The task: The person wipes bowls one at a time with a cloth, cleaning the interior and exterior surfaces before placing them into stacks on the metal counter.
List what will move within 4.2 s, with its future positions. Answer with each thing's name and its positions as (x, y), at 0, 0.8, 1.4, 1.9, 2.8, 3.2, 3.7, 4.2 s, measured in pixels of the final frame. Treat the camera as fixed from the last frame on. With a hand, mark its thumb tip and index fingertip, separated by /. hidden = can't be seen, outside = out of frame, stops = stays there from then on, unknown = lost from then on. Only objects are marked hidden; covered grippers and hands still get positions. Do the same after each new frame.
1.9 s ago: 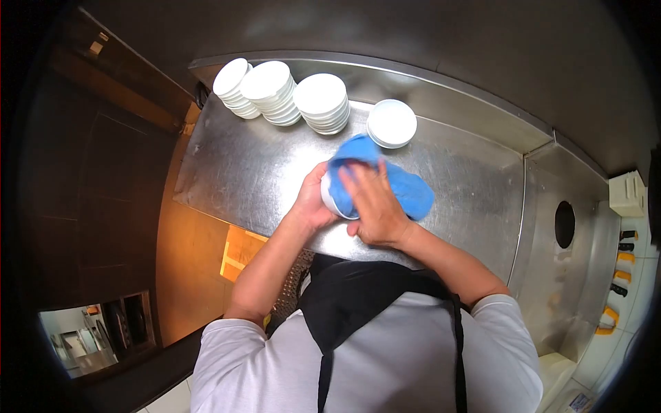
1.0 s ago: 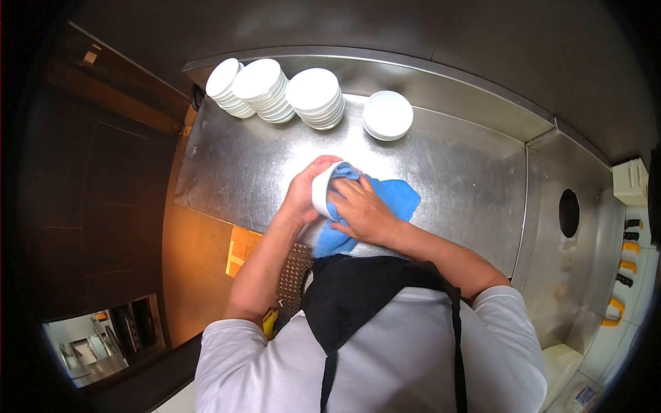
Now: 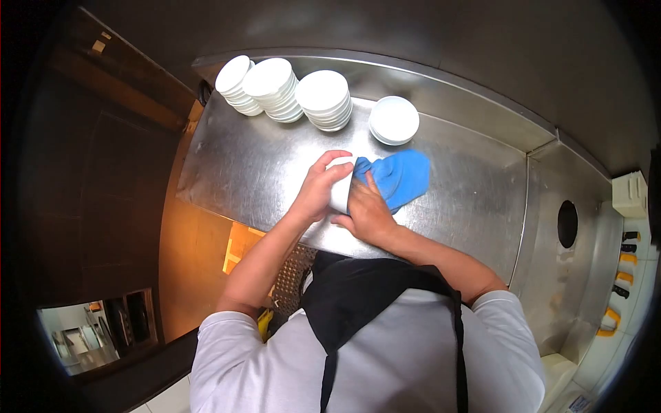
blue cloth: (397, 178) (385, 189) (371, 197) (423, 194) (452, 205) (443, 202) (435, 176) (420, 179)
white bowl: (341, 185) (329, 163) (319, 144) (317, 81) (321, 88) stops
white bowl: (393, 118) (393, 118) (393, 118) (393, 118) (389, 113) (392, 117) (403, 151) (369, 178)
left hand: (344, 161)/(353, 156) (351, 179)/(361, 171) (306, 172)/(314, 156) (329, 111)/(333, 102) (390, 139)/(389, 140) (394, 138)/(390, 137) (396, 177)/(405, 168) (338, 190)/(356, 165)
right hand: (335, 217)/(340, 189) (345, 199)/(352, 170) (409, 154)/(402, 141) (455, 181)/(457, 173) (480, 191)/(468, 184) (461, 186)/(451, 182) (408, 173)/(401, 160) (400, 142)/(377, 146)

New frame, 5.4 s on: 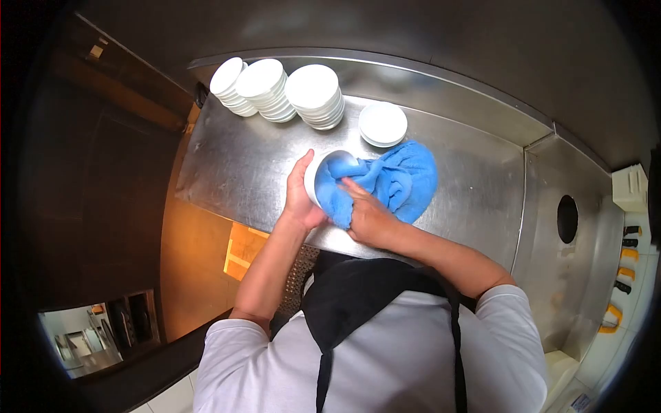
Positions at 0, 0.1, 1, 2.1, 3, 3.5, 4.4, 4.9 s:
blue cloth: (393, 183) (393, 182) (390, 185) (384, 186) (367, 173) (379, 199) (405, 197) (393, 199)
white bowl: (333, 180) (333, 177) (329, 183) (327, 183) (339, 153) (346, 135) (309, 83) (309, 83)
white bowl: (383, 123) (383, 123) (383, 123) (383, 123) (383, 123) (383, 123) (383, 123) (372, 111)
left hand: (312, 153)/(343, 153) (315, 152)/(337, 147) (317, 165)/(330, 151) (322, 168)/(333, 155) (350, 188)/(356, 182) (354, 173)/(363, 157) (376, 147)/(383, 135) (375, 138)/(375, 137)
right hand: (332, 219)/(330, 204) (334, 208)/(336, 200) (326, 220)/(328, 201) (326, 224)/(322, 205) (337, 182)/(350, 146) (379, 148)/(359, 158) (461, 171)/(432, 166) (453, 189)/(436, 177)

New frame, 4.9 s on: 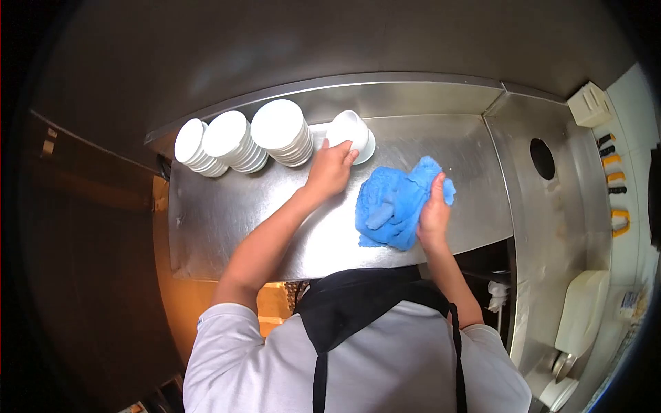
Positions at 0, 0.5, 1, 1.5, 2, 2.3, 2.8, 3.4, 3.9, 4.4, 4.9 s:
blue cloth: (397, 204) (372, 191) (375, 206) (366, 205) (368, 201) (353, 207) (365, 203) (363, 206) (357, 207) (349, 201) (347, 223)
white bowl: (347, 132) (322, 166) (342, 182) (303, 209) (309, 213) (305, 207) (305, 206) (301, 214) (305, 215) (304, 221) (312, 205)
left hand: (354, 156)/(353, 155) (329, 185)/(338, 171) (320, 200)/(317, 168) (279, 186)/(316, 183) (303, 191)/(325, 187) (291, 186)/(311, 181) (296, 196)/(310, 180) (290, 190)/(310, 180) (288, 192)/(314, 191) (292, 189)/(318, 189) (287, 188)/(309, 181)
right hand: (440, 176)/(421, 172) (357, 167)/(356, 154) (379, 154)/(365, 156) (347, 212)/(340, 201) (335, 240)/(321, 209) (306, 237)/(304, 226) (306, 244)/(311, 220) (306, 251)/(306, 219) (305, 246)/(301, 215) (315, 247)/(311, 210) (326, 190)/(324, 191)

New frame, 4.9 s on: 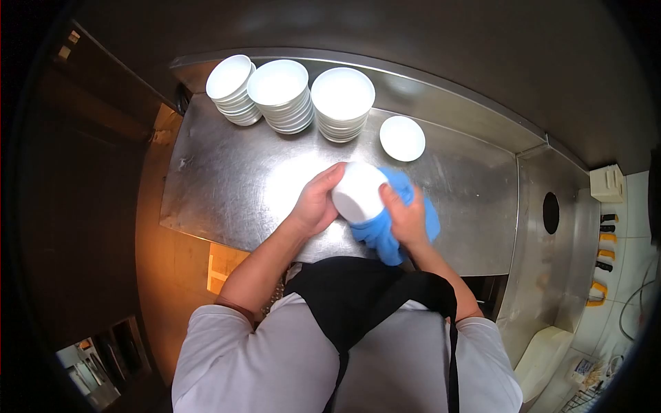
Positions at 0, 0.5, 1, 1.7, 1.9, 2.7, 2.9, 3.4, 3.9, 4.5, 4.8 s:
blue cloth: (393, 222) (396, 199) (386, 226) (394, 205) (408, 204) (420, 202) (424, 193) (418, 184) (410, 198) (437, 186) (386, 170)
white bowl: (359, 192) (369, 177) (379, 160) (279, 75) stops
white bowl: (402, 138) (402, 138) (402, 138) (402, 138) (402, 138) (419, 161) (405, 173) (401, 161) (395, 165) (366, 179) (365, 193)
left hand: (337, 165)/(358, 165) (368, 190)/(374, 180) (375, 199)/(383, 190) (291, 99)/(295, 80) (371, 182)/(377, 166) (407, 179)/(409, 178) (409, 196)/(412, 198) (406, 192)/(410, 188) (394, 173)/(395, 151) (335, 145)/(381, 153) (355, 152)/(389, 164)
right hand: (383, 182)/(376, 182) (352, 210)/(372, 178) (398, 168)/(373, 169) (435, 168)/(397, 169) (462, 171)/(424, 167) (431, 185)/(439, 175) (425, 163)/(424, 156) (422, 165)/(417, 156) (421, 171)/(413, 163) (460, 163)/(459, 153) (369, 224)/(372, 184)

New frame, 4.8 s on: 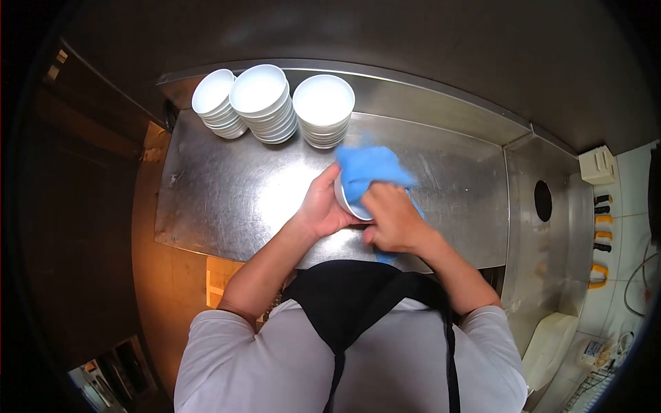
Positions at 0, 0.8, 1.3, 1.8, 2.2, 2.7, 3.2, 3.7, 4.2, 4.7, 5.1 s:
blue cloth: (372, 172) (383, 216) (393, 210) (393, 213) (391, 219) (382, 217) (390, 221) (392, 215) stops
white bowl: (353, 196) (350, 201) (353, 191) (348, 189) (342, 190) (334, 207) (349, 208) (363, 210) (377, 212) (374, 218) (363, 229)
left hand: (340, 157)/(374, 166) (339, 167)/(369, 180) (344, 168)/(360, 169) (336, 165)/(352, 168) (330, 182)/(341, 170) (319, 177)/(341, 182) (328, 189)/(346, 179) (340, 186)/(361, 182) (333, 190)/(369, 186) (336, 204)/(348, 183) (327, 194)/(363, 183)
right hand: (359, 226)/(358, 187) (376, 183)/(372, 189) (333, 226)/(342, 190) (339, 229)/(345, 205) (334, 225)/(339, 206) (326, 241)/(334, 221) (339, 246)/(347, 229) (365, 244)/(368, 222) (382, 241)/(385, 230) (384, 243)/(385, 238) (380, 257)/(380, 249)

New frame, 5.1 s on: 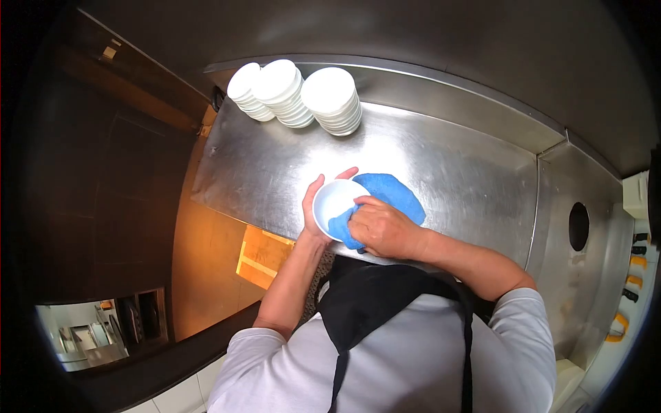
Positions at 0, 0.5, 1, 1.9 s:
blue cloth: (382, 202) (409, 190) (406, 195) (424, 189)
white bowl: (340, 209) (358, 173) (383, 178) (325, 88)
left hand: (317, 174)/(356, 168) (327, 184)/(348, 163) (396, 210)/(399, 196) (341, 109)/(340, 98)
right hand: (356, 241)/(356, 233) (432, 130)/(422, 141) (406, 127)/(376, 147) (446, 129)/(469, 114)

